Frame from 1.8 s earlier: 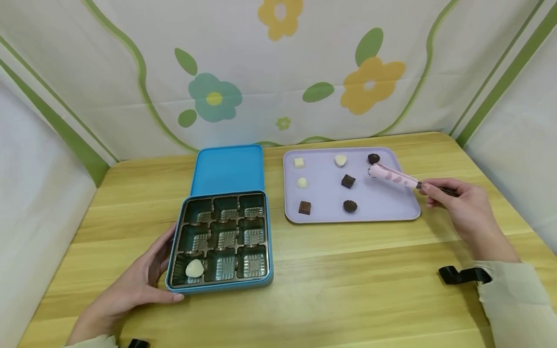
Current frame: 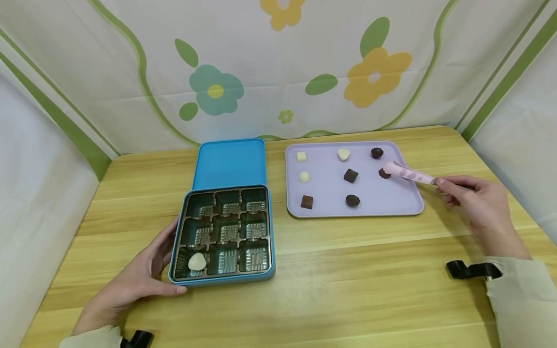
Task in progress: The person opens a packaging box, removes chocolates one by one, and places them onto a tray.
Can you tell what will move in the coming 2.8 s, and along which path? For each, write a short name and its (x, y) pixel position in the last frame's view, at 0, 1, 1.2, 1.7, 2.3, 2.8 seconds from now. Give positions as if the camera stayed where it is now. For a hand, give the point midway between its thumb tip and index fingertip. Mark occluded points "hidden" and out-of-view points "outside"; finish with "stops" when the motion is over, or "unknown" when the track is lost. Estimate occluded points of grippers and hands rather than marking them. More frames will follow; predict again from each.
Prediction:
pink-tipped metal tongs: (424, 179) (422, 177) (421, 178) (402, 171) (303, 197) (256, 218)
right hand: (440, 182) (438, 180) (437, 181) (418, 174) (317, 198) (266, 217)

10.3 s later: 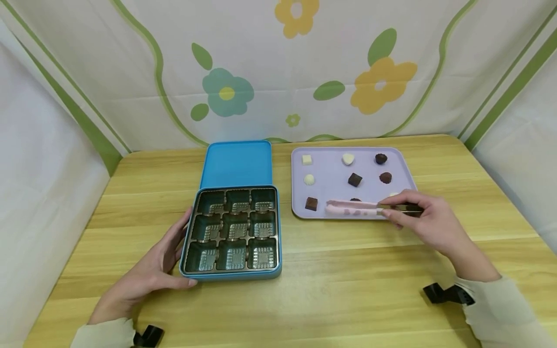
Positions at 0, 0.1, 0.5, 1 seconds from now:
pink-tipped metal tongs: (372, 209) (367, 216) (358, 228) (361, 232)
right hand: (385, 210) (380, 216) (368, 228) (372, 237)

